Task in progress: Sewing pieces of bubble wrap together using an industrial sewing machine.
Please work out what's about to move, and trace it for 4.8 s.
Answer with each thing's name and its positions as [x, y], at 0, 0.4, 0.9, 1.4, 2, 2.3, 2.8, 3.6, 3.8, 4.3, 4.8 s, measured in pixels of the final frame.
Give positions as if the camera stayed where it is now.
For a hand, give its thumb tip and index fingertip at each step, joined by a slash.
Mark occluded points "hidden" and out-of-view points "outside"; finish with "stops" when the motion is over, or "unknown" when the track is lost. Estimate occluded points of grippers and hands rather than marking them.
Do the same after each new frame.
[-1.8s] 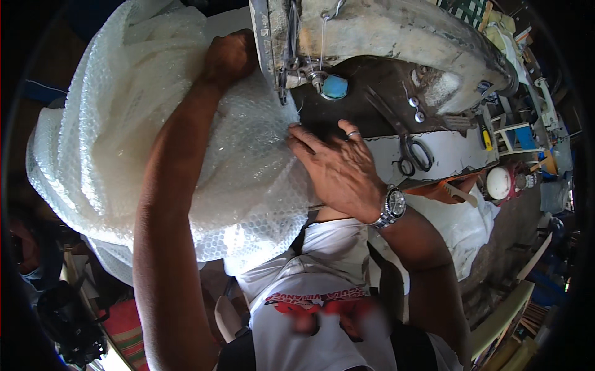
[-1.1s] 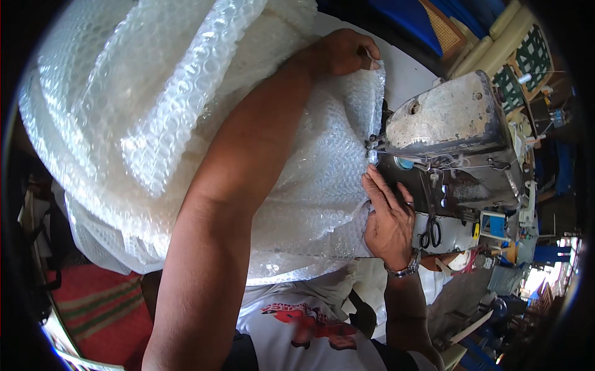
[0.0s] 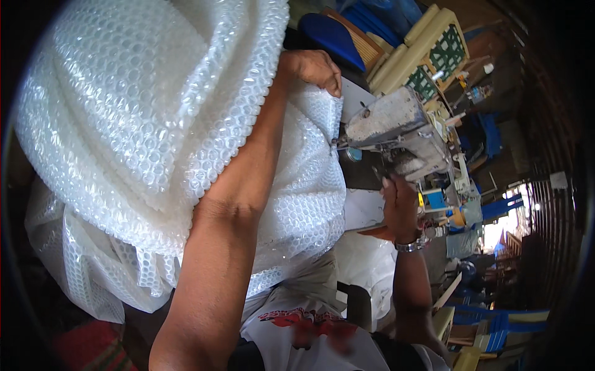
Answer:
large bubble wrap sheet: [172, 144] [178, 139] [178, 153] [218, 150] [215, 157] [217, 150] [257, 171] [216, 158] [218, 152] [248, 163] [247, 162]
black-handled metal scissors: [384, 179] [371, 112] [353, 102] [426, 133] [380, 200] [386, 190] stops
left hand: [335, 94]/[337, 92] [334, 96]/[334, 94] [334, 95]/[334, 96] [318, 79]/[313, 75] [273, 90]/[277, 79] [298, 62]/[302, 55] [273, 230]/[244, 194] [209, 153]/[224, 119] [200, 102]/[237, 66] [291, 208]/[302, 206] [300, 253]/[307, 248]
right hand: [386, 180]/[387, 175] [384, 125]/[382, 115] [359, 108]/[359, 107] [356, 152]/[361, 149] [362, 204]/[359, 193] [369, 211]/[373, 203] [265, 284]/[252, 258] [245, 292]/[232, 276] [245, 293]/[232, 276] [241, 294]/[232, 285] [259, 301]/[245, 287]

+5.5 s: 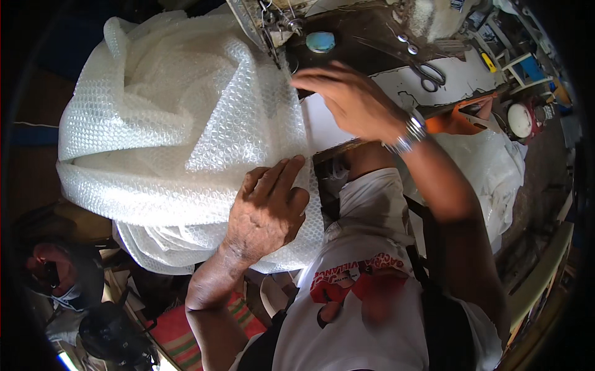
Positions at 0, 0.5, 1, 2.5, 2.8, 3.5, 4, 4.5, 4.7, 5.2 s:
large bubble wrap sheet: [191, 139] [189, 135] [187, 145] [189, 144] [191, 140] [196, 144] [200, 146] [200, 142] [200, 146] [201, 147]
left hand: [293, 208]/[290, 200] [296, 201]/[289, 203] [298, 202]/[292, 200] [283, 121]/[264, 93] [241, 67]/[234, 66] [260, 55]/[258, 40] [247, 50]/[250, 31] [246, 24]/[245, 18] [244, 21]/[245, 22] [238, 9]/[232, 5]
right hand: [328, 98]/[300, 88] [310, 100]/[291, 87] [324, 139]/[297, 119] [320, 151]/[313, 144] [325, 162]/[318, 159] [333, 160]/[325, 159] [327, 145]/[319, 140] [314, 114]/[307, 108] [315, 108]/[304, 103] [318, 96]/[298, 88]

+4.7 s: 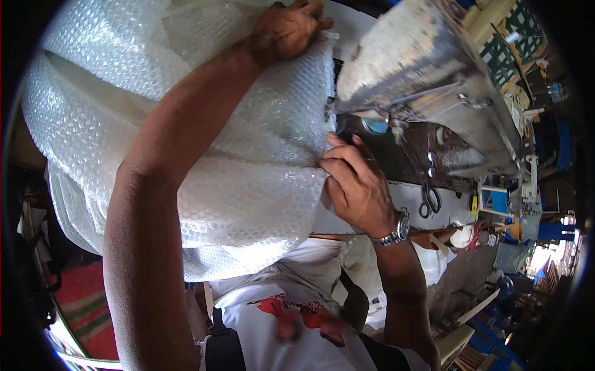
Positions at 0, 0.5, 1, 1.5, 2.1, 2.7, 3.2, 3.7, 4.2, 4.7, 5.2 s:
large bubble wrap sheet: [186, 134] [184, 133] [176, 144] [171, 125] [189, 134] [177, 164] [164, 144] [179, 177] [179, 159] [190, 151] [197, 127]
left hand: [320, 31]/[319, 32] [327, 16]/[324, 6] [307, 62]/[311, 47] [153, 198]/[140, 175] [129, 158]/[124, 123] [155, 196]/[145, 179] [137, 89]/[151, 56] [257, 295]/[230, 280] [265, 290]/[250, 271] [269, 273]/[249, 260] [269, 283]/[247, 268]
right hand: [329, 177]/[323, 167] [338, 167]/[327, 149] [343, 159]/[337, 141] [229, 266]/[228, 256] [230, 244]/[229, 209] [239, 263]/[237, 246] [248, 257]/[246, 252] [246, 267]/[242, 255] [255, 264]/[253, 259] [341, 153]/[320, 123] [326, 188]/[313, 157]

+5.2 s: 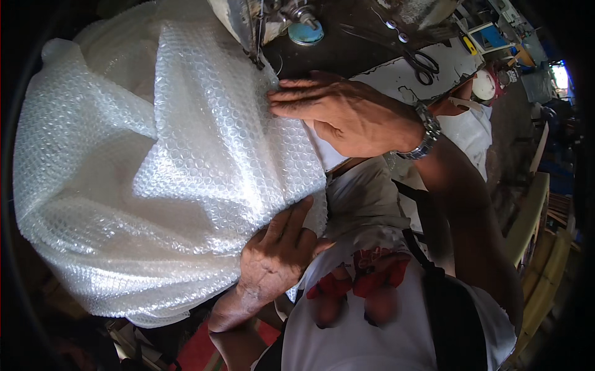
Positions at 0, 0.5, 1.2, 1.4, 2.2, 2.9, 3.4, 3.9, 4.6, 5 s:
large bubble wrap sheet: [167, 167] [176, 184] [176, 194] [171, 204] [179, 190] [170, 183] [170, 170] [174, 177] [165, 177] [143, 162]
left hand: [326, 242]/[298, 242] [323, 233]/[295, 234] [320, 230]/[296, 227] [346, 227]/[320, 208] [242, 122]/[228, 91] [220, 49]/[225, 32] [228, 51]/[230, 35] [206, 33]/[211, 21] [204, 1]/outside outside
right hand: [312, 123]/[277, 107] [323, 145]/[285, 127] [327, 184]/[301, 162] [314, 177]/[296, 156] [304, 173]/[297, 172] [328, 156]/[316, 160] [339, 168]/[327, 169] [325, 131]/[307, 131] [314, 99]/[289, 97] [315, 91]/[284, 79]

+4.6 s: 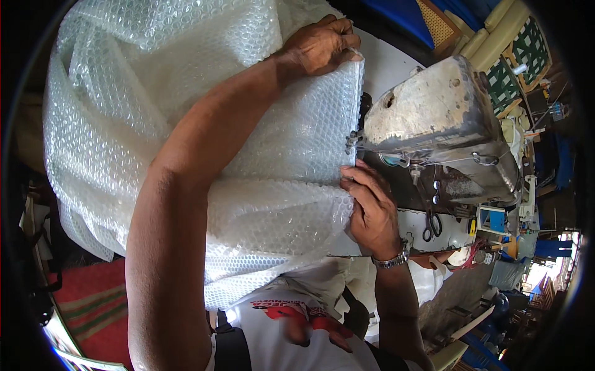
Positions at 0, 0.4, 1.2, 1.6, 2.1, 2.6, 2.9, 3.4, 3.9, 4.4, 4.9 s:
large bubble wrap sheet: [205, 144] [206, 118] [201, 111] [230, 107] [252, 113] [231, 162] [197, 157] [209, 187] [199, 183] [232, 190] [245, 200]
left hand: [358, 56]/[353, 47] [365, 28]/[348, 25] [353, 86]/[342, 71] [356, 98]/[343, 96] [292, 71]/[316, 56] [158, 243]/[161, 225] [155, 214]/[141, 184] [156, 118]/[152, 92] [249, 198]/[210, 161] [70, 140]/[90, 82] [294, 345]/[270, 331]
right hand: [357, 197]/[345, 183] [363, 193]/[354, 169] [418, 104]/[384, 92] [373, 111]/[362, 94] [350, 94]/[351, 74] [297, 268]/[302, 252] [233, 293]/[228, 283] [296, 311]/[290, 307] [281, 249]/[293, 225] [273, 278]/[280, 270] [273, 285]/[283, 276]

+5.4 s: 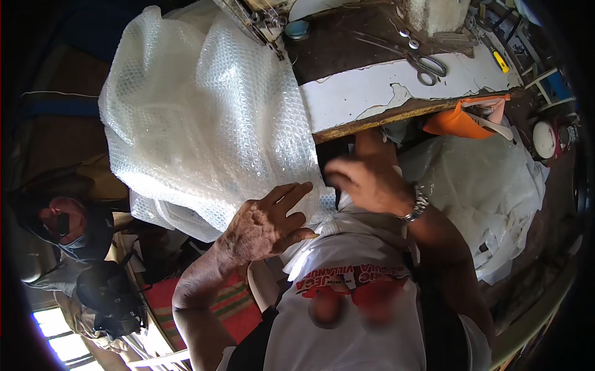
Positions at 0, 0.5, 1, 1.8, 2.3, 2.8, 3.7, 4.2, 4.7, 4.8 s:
large bubble wrap sheet: [214, 130] [200, 125] [205, 105] [210, 103] [228, 102] [205, 117] [208, 126] stops
left hand: [311, 238]/[285, 224] [311, 136]/[302, 109] [301, 119]/[291, 84] [297, 122]/[279, 79] [292, 113]/[278, 76] [286, 116]/[279, 85] [286, 145]/[290, 118] [287, 154]/[294, 132] [281, 161]/[293, 134] [281, 161]/[292, 134]
right hand: [337, 180]/[330, 167] [319, 149]/[303, 133] [331, 51]/[310, 34] [314, 90]/[293, 73] [295, 104]/[287, 91] [316, 114]/[301, 93] [323, 151]/[307, 129] [309, 174]/[313, 141] [300, 203]/[302, 187] [313, 182]/[306, 156]

